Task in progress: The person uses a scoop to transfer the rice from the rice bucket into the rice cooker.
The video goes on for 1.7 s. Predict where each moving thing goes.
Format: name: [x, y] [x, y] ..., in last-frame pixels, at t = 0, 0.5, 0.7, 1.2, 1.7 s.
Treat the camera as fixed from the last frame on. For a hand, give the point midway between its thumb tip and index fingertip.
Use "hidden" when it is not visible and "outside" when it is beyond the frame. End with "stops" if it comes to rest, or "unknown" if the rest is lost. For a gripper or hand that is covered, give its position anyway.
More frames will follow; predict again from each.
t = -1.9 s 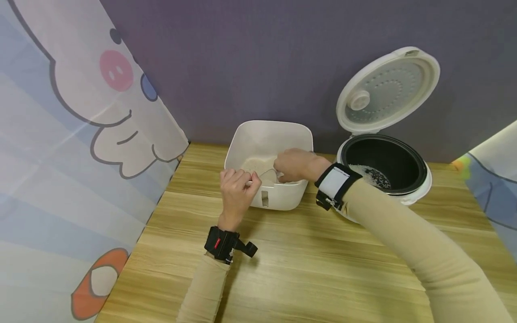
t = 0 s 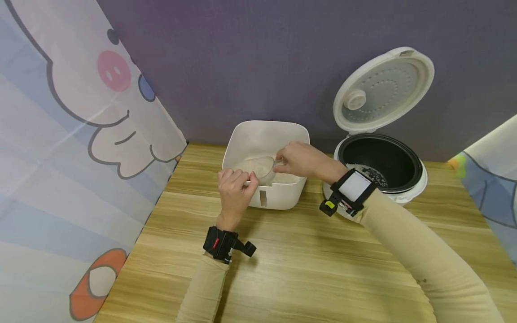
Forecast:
clear plastic rice scoop: [264, 168] [264, 164] [267, 161] [275, 157] [286, 155]
right hand: [277, 169] [278, 164] [283, 160] [292, 157] [304, 157]

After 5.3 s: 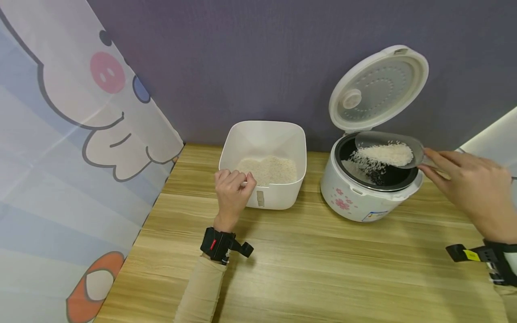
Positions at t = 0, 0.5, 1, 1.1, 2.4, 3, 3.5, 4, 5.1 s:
clear plastic rice scoop: [401, 151] [403, 151] [398, 164] [398, 166] [391, 144] [327, 147] [298, 152] [288, 157] [260, 153]
left hand: [242, 183] [242, 183] [243, 183] [242, 183] [242, 184] [241, 186] [239, 194] [238, 199] [238, 198]
right hand: [433, 157] [442, 159] [441, 167] [441, 169] [423, 155] [355, 150] [320, 147] [303, 148] [267, 148]

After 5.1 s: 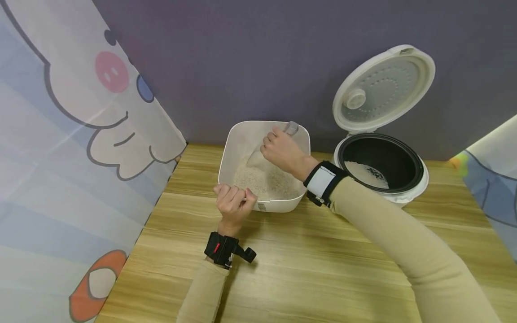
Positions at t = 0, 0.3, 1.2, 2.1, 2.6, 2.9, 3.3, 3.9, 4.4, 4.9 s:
clear plastic rice scoop: [263, 153] [260, 159] [258, 176] [257, 179] [258, 180] [260, 180] [261, 177] [264, 170] [268, 162] [277, 154]
left hand: [240, 198] [241, 197] [241, 196] [241, 195] [241, 194] [241, 194] [242, 190] [243, 184] stops
right hand: [270, 148] [269, 153] [268, 168] [269, 178] [272, 179] [273, 180] [273, 175] [278, 165] [282, 159] [295, 152]

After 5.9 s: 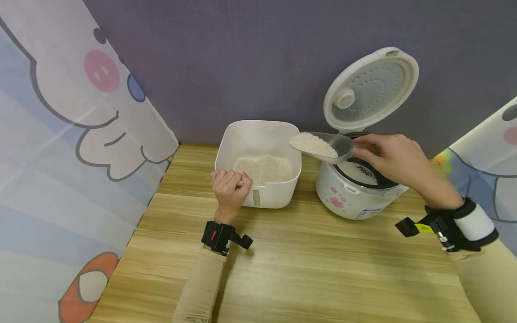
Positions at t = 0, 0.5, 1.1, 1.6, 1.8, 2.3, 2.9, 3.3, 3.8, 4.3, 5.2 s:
clear plastic rice scoop: [331, 147] [369, 151] [392, 152] [395, 148] [395, 147] [394, 148] [392, 155] [393, 150] [388, 139] [331, 144] [281, 149]
right hand: [358, 147] [398, 155] [425, 154] [428, 151] [429, 149] [429, 151] [430, 157] [429, 155] [419, 150] [362, 149] [291, 144]

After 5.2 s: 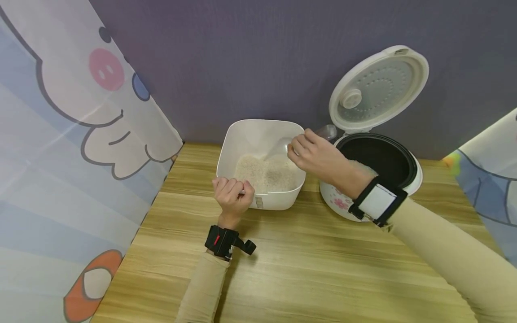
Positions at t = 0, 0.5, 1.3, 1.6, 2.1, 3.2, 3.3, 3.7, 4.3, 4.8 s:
clear plastic rice scoop: [285, 150] [283, 158] [283, 164] [281, 170] [282, 176] [263, 182] [261, 181] [260, 179] [260, 178] [261, 175]
right hand: [296, 144] [288, 145] [289, 153] [290, 161] [295, 172] [275, 187] [274, 185] [273, 182] [276, 181] [276, 179]

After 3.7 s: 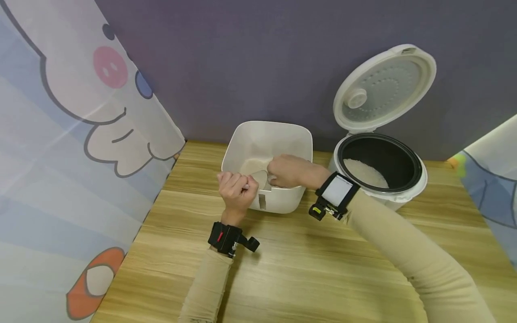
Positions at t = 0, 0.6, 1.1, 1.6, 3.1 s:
clear plastic rice scoop: [263, 179] [263, 177] [264, 174] [264, 169] [318, 151]
right hand: [276, 182] [279, 180] [279, 178] [282, 173] [340, 155]

